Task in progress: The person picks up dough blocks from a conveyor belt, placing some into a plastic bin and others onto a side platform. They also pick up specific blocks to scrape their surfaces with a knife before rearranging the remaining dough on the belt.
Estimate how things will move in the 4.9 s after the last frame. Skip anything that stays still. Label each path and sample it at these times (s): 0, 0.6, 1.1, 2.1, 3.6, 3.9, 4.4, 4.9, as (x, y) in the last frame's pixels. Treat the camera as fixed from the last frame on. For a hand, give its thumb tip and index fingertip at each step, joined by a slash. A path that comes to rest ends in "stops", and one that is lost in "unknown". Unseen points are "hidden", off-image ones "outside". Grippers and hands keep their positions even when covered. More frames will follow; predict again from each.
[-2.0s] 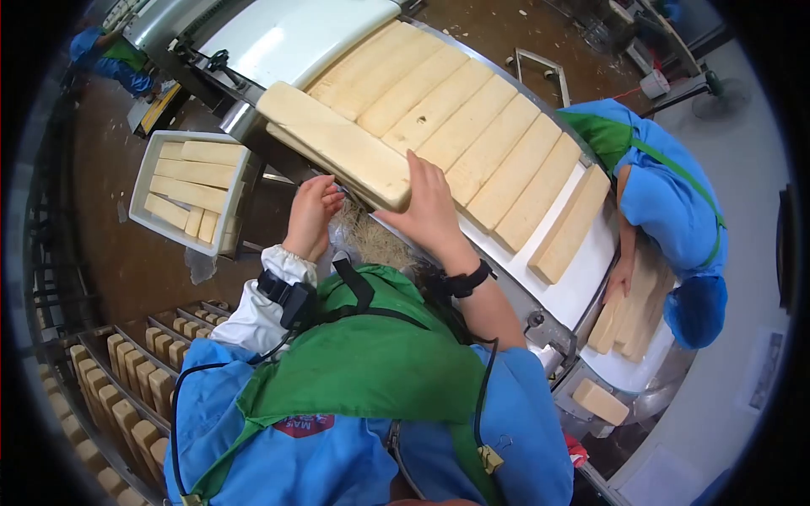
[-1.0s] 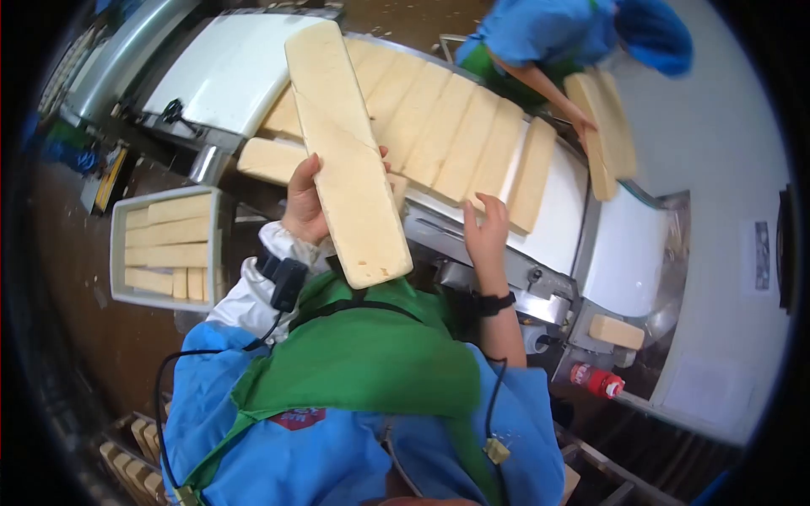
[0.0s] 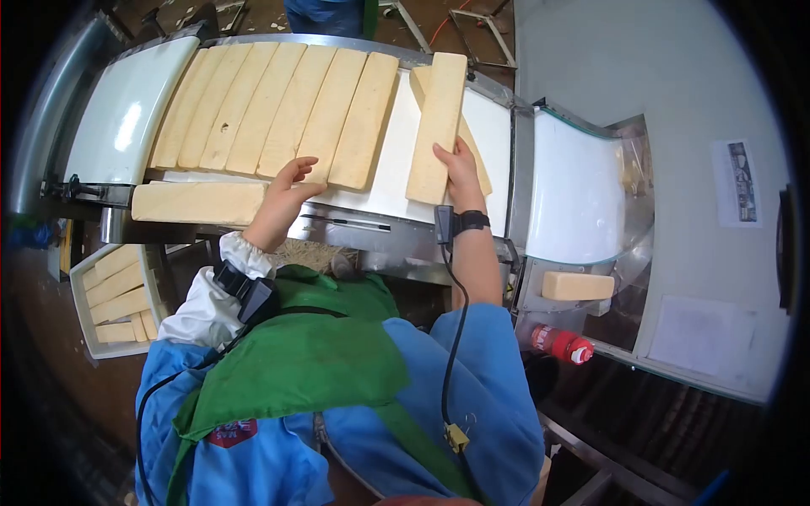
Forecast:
long pale dough block: (438, 128) (388, 125) (382, 120) (361, 119) (252, 133) stops
long pale dough block: (470, 149) (470, 149) (470, 149) (456, 141) (311, 131) stops
long pale dough block: (209, 202) (209, 202) (209, 202) (209, 202) (225, 197) (221, 152) (240, 166) (239, 151)
left hand: (322, 188)/(317, 163) (332, 184)/(317, 171) (329, 181)/(310, 167) (359, 189)/(342, 174) (173, 224)/(196, 197) (158, 214)/(172, 173) (140, 179)/(209, 127) (155, 150)/(198, 126)
right hand: (429, 144)/(436, 134) (380, 155)/(395, 134) (378, 153)/(400, 134) (435, 167)/(466, 140) (226, 273)/(221, 213) (219, 266)/(222, 198) (243, 309)/(243, 248) (364, 232)/(370, 225)

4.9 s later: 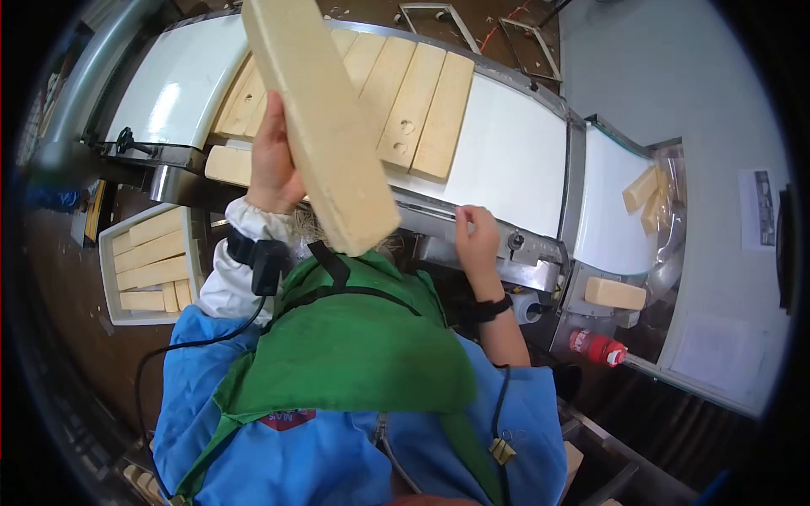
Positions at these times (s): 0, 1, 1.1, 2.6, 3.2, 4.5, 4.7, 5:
long pale dough block: (323, 126) (295, 131) (301, 130) (271, 132) (265, 131) (310, 88) (396, 88) (456, 118)
thin dark knife: (437, 213) (381, 147) (358, 133) (348, 161) (347, 171) (437, 205) stops
left hand: (270, 98)/(322, 85) (256, 118)/(289, 95) (262, 115)/(293, 90) (226, 98)/(261, 58) (211, 80)/(259, 43) (253, 40)/(327, 24) (365, 50)/(403, 54) (464, 112)/(447, 85)
right hand: (453, 216)/(459, 210) (411, 170)/(409, 171) (400, 157)/(400, 157) (390, 171)/(393, 170) (395, 178)/(397, 179) (450, 214)/(456, 218) (447, 218)/(456, 217) (455, 205)/(466, 194)

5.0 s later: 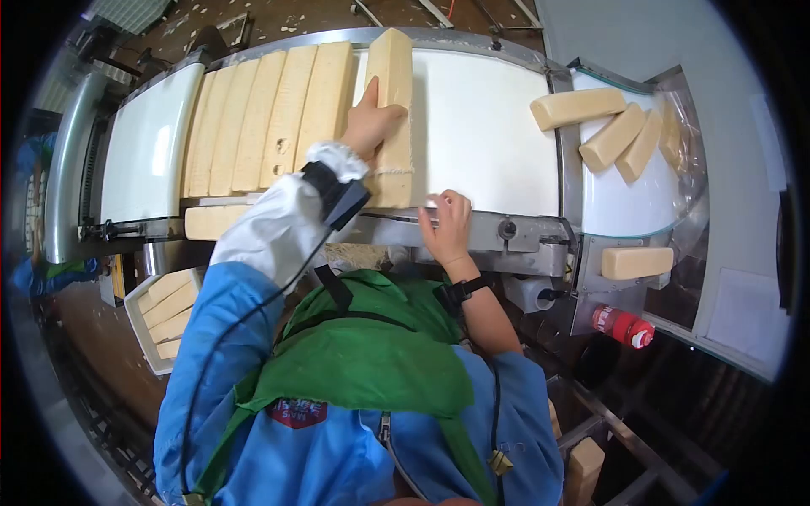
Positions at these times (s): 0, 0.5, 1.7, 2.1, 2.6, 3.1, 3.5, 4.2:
long pale dough block: (390, 119) (376, 111) (317, 90) (283, 111) stops
long pale dough block: (577, 108) (577, 108) (485, 122) (331, 116) (314, 105) stops
long pale dough block: (613, 137) (613, 137) (613, 137) (613, 137) (570, 111) (518, 128) (387, 104) (358, 109)
long pale dough block: (639, 147) (639, 147) (639, 147) (639, 147) (639, 147) (639, 147) (639, 147) (554, 126)
left hand: (402, 106)/(379, 80) (355, 152)/(346, 147) (346, 151)/(317, 124) (239, 156)/(218, 178) (204, 168)/(181, 194) (209, 162)/(192, 188) (230, 163)/(235, 164) (287, 161)/(263, 167)
right hand: (421, 211)/(431, 197) (377, 166)/(404, 147) (498, 164)/(523, 132) (390, 143)/(394, 134) (517, 112)/(549, 97) (522, 163)/(520, 153) (389, 141)/(393, 133) (573, 157)/(561, 150)

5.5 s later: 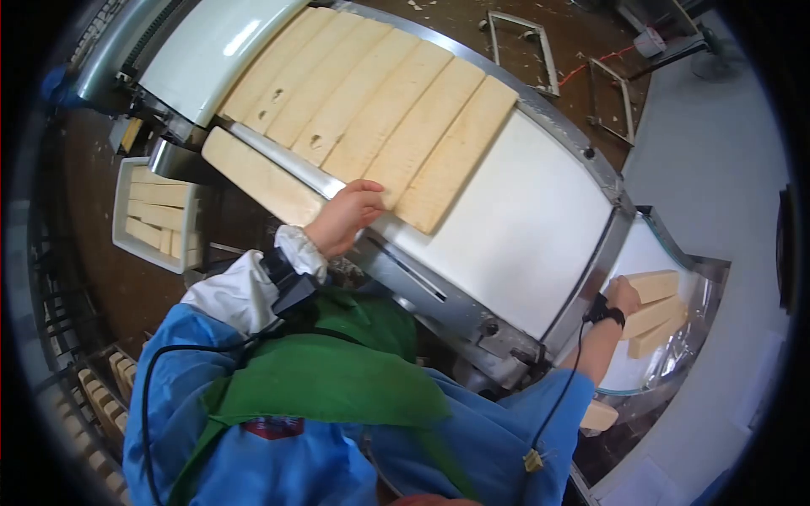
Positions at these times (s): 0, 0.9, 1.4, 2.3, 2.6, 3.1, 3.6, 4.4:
long pale dough block: (263, 178) (263, 178) (242, 177) (175, 174) (145, 187) (114, 211) (106, 207) (114, 186)
long pale dough block: (649, 287) (401, 167) (206, 236) stops
thin dark knife: (416, 277) hidden hidden (411, 260) (311, 239) (201, 253) (199, 264) (214, 306)
left hand: (380, 200)/(380, 189) (250, 202)/(244, 188) (244, 204)/(258, 206) (133, 206)/(190, 157) (99, 216)/(151, 168) (59, 234)/(106, 180) (49, 230)/(88, 174) (54, 198)/(91, 155)
right hand: (614, 280)/(619, 292) (422, 202)/(456, 190) (281, 228)/(289, 200) (410, 278)/(418, 274) (293, 279)/(298, 270) (183, 293)/(189, 290) (185, 303)/(190, 300) (208, 332)/(213, 329)

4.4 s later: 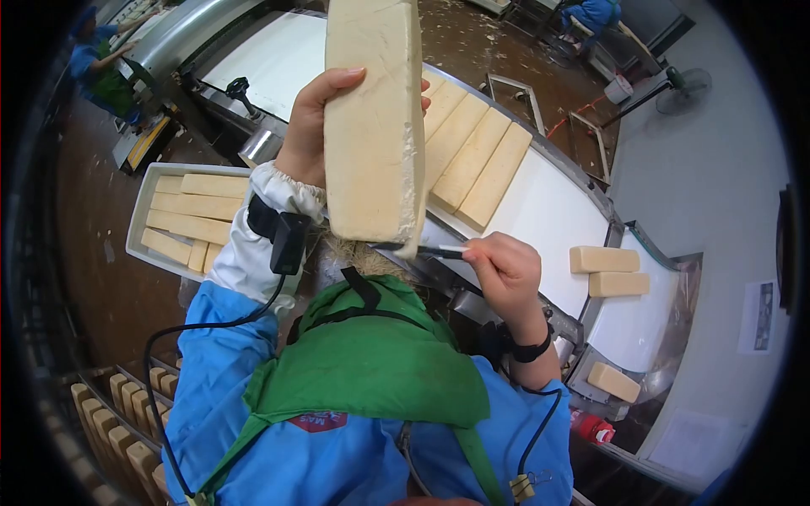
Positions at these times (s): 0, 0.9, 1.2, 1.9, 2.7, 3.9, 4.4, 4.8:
long pale dough block: (375, 114) (398, 127) (426, 146) (430, 145) (435, 145) (481, 155) (465, 163) (465, 163)
long pale dough block: (604, 259) (604, 259) (604, 259) (604, 259) (604, 259) (593, 227) (569, 228) (523, 184)
thin dark knife: (428, 250) (446, 248) (456, 226) (452, 236) (448, 251) (466, 270) stops
left hand: (359, 68)/(417, 73) (426, 106)/(396, 55) (460, 125)/(437, 74) (463, 114)/(447, 64) (465, 113)/(452, 69) (502, 175)/(495, 151) (465, 204)/(455, 196) (459, 198)/(451, 188)
right hand: (463, 253)/(465, 251) (468, 253)/(473, 255) (493, 236)/(491, 236) (491, 244)/(491, 245) (488, 256)/(489, 257) (544, 228)/(570, 230) (541, 255)/(574, 241) (510, 210)/(511, 203)

